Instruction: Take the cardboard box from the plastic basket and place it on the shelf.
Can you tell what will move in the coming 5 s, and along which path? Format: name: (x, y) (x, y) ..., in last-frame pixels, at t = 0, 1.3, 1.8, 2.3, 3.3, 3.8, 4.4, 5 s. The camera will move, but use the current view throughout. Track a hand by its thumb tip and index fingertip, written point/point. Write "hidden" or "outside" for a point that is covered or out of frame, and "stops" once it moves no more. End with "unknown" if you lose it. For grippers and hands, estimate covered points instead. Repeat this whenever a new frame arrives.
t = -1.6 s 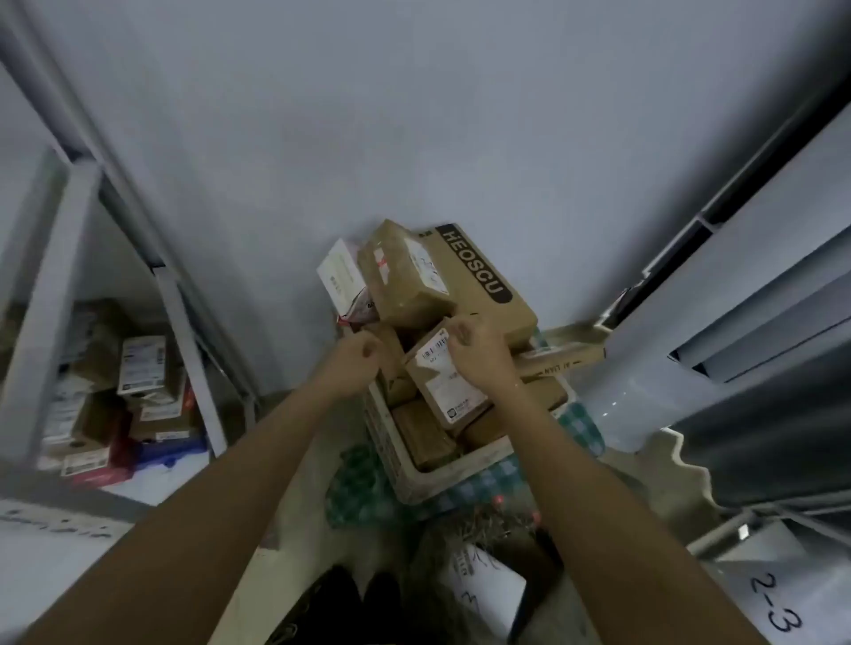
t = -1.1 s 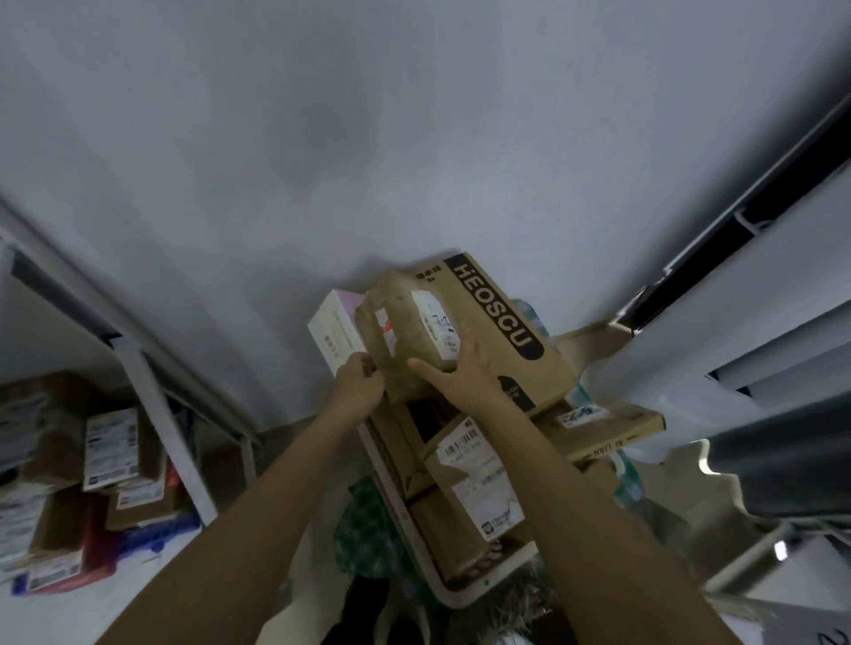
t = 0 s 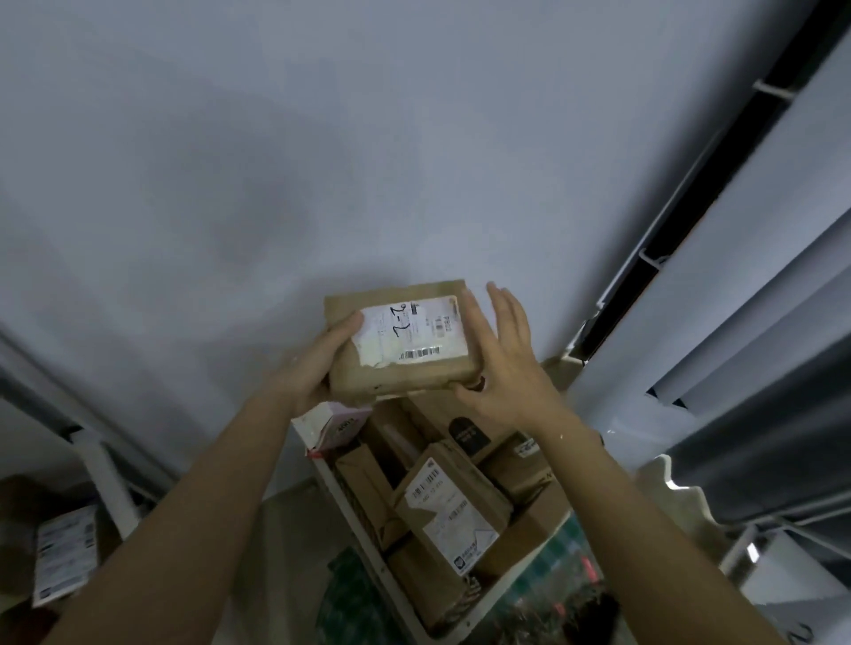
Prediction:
small brown cardboard box marked 2-2: (402, 340) outside hidden hidden hidden hidden hidden hidden
left hand: (364, 312)/(374, 331) outside outside unknown
right hand: (434, 384)/(467, 286) outside unknown

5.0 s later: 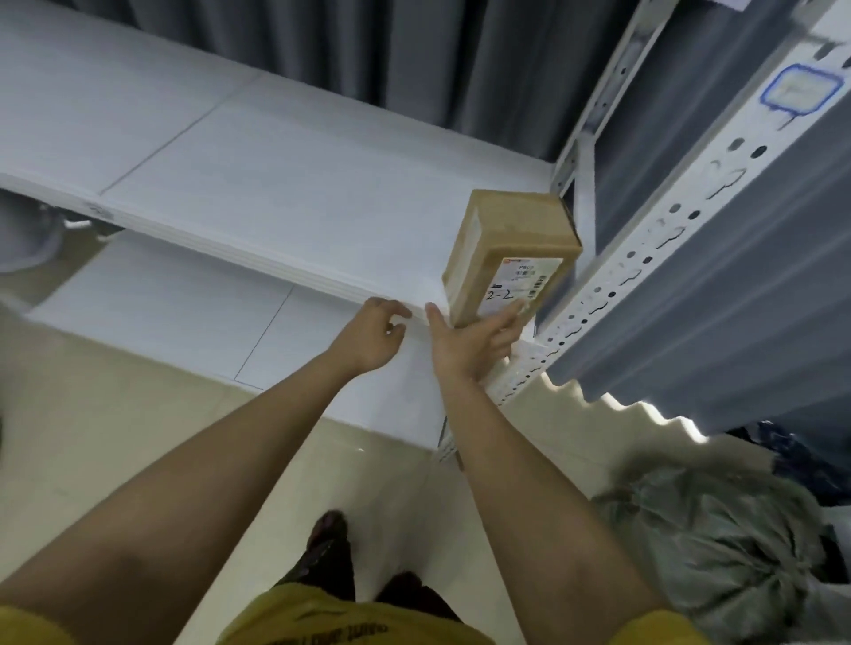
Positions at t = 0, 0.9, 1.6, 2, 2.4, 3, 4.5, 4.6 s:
small brown cardboard box marked 2-2: (509, 259) (515, 179) (409, 232) hidden hidden hidden hidden hidden
left hand: (401, 326)/(408, 316) (365, 276)/(376, 270) outside/(17, 392) outside outside unknown
right hand: (428, 305)/(520, 304) (466, 239)/(520, 243) (65, 394)/(72, 398) outside outside outside outside outside

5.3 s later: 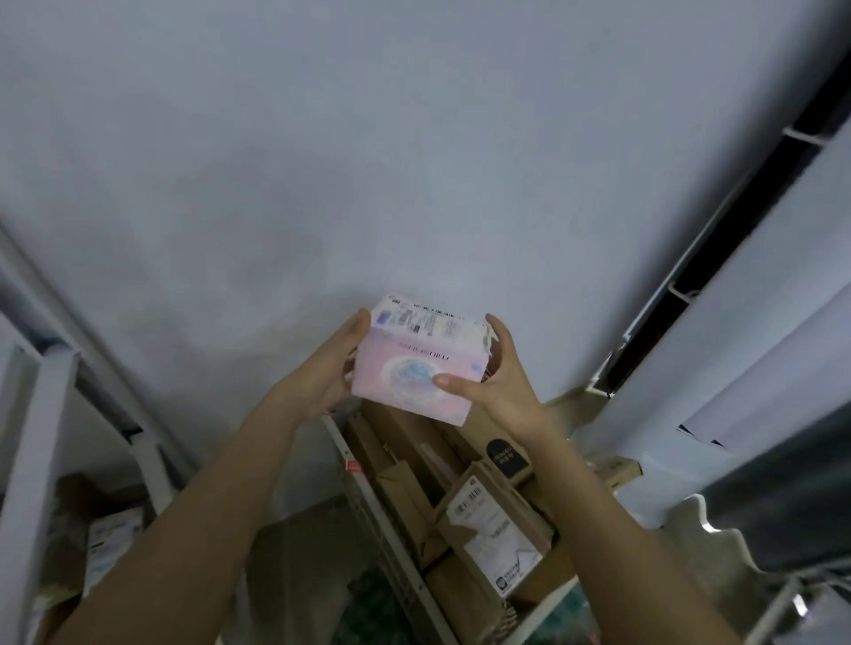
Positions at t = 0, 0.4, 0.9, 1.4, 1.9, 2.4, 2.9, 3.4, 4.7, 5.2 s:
small pink and white box: (420, 359) (414, 350) (419, 364) (414, 360) (407, 363) (427, 369) (508, 392) outside hidden hidden
left hand: (376, 304)/(394, 320) (382, 322)/(390, 329) (363, 326)/(394, 361) (356, 345)/(398, 381) (413, 390)/(392, 310) (433, 412)/(414, 314) (520, 426)/(470, 354) outside unknown
right hand: (436, 387)/(479, 321) (449, 355)/(478, 315) (430, 404)/(466, 322) (418, 397)/(458, 311) (439, 419)/(454, 351) (422, 409)/(468, 310) (575, 477)/(566, 453) outside unknown

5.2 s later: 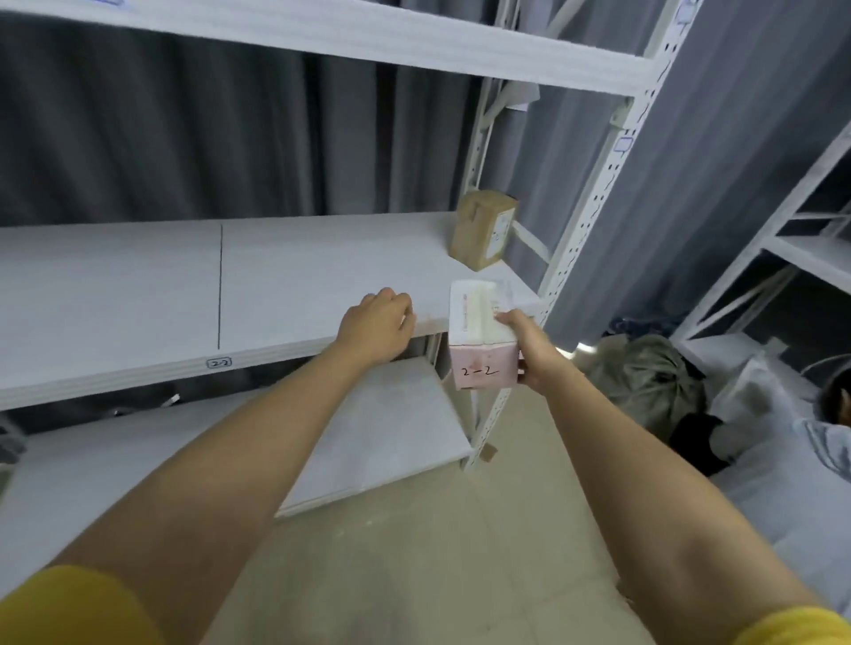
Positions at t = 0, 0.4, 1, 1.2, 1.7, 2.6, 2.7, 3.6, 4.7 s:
small pink and white box: (481, 334) (474, 281) (468, 269) (470, 270) (466, 266) (450, 244) (450, 244) hidden hidden
left hand: (411, 310)/(405, 313) (406, 263)/(401, 270) (430, 275)/(430, 271) (454, 303)/(432, 279) (458, 294)/(437, 284) (410, 336)/(407, 333) (395, 358)/(395, 355) outside unknown
right hand: (500, 318)/(492, 325) (482, 267)/(477, 273) (493, 258)/(485, 260) (499, 292)/(498, 279) (474, 298)/(481, 289) (455, 298)/(456, 294) (437, 324)/(435, 324) outside unknown

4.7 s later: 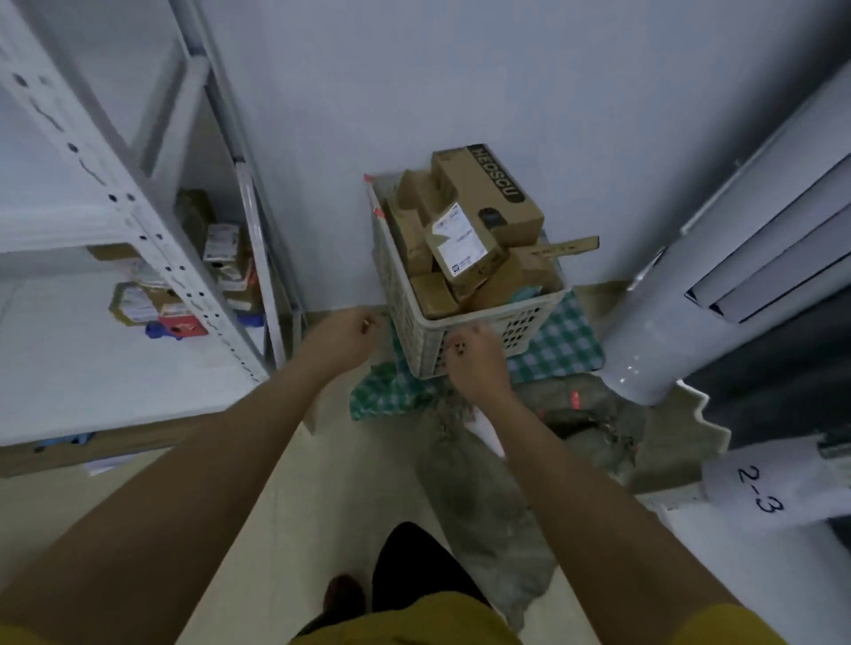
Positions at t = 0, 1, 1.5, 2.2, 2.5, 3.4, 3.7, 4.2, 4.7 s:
long HEOSCU cardboard box: (485, 195) (485, 195) (483, 194) (484, 196) (485, 191) (482, 195) (474, 195) (479, 192) (486, 168)
left hand: (370, 322)/(372, 333) (453, 160)/(450, 166) (463, 157)/(451, 143) (463, 158)/(449, 154) (457, 149)/(450, 146) (446, 145)/(437, 156) (448, 151)/(438, 157) (448, 142)/(438, 146) (464, 109)/(454, 107)
right hand: (450, 347)/(446, 350) (508, 198)/(535, 193) (516, 204)/(537, 213) (518, 214)/(546, 223) (519, 211)/(543, 219) (489, 136)/(509, 143) (492, 142)/(505, 161) (496, 131)/(502, 157) (511, 107)/(509, 133)

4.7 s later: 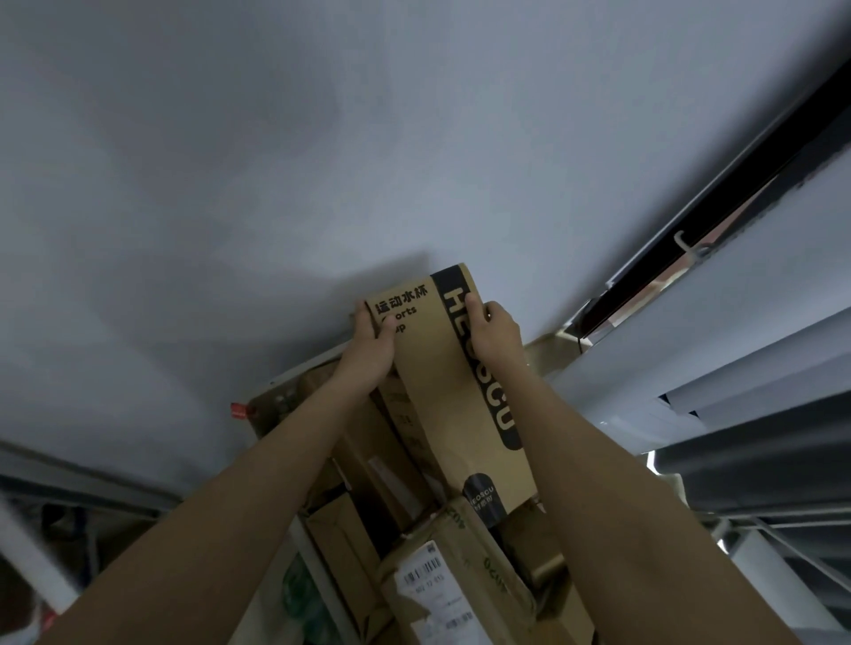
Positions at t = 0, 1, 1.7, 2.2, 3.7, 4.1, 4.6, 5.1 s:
long HEOSCU cardboard box: (449, 392) (448, 406) (449, 382) (450, 326) (409, 403) (424, 371) (426, 366) (378, 343)
left hand: (396, 311)/(372, 290) (381, 314)/(350, 313) (400, 290)/(375, 305) (435, 240)/(370, 219) (342, 360)/(373, 381) (336, 392)/(324, 406) (358, 399)/(336, 412) (276, 345)/(228, 321)
right hand: (471, 292)/(471, 323) (424, 288)/(458, 261) (454, 261)/(492, 248) (513, 203)/(553, 186) (463, 299)/(512, 278) (528, 281)/(526, 284) (518, 273)/(536, 269) (525, 361)/(510, 367)

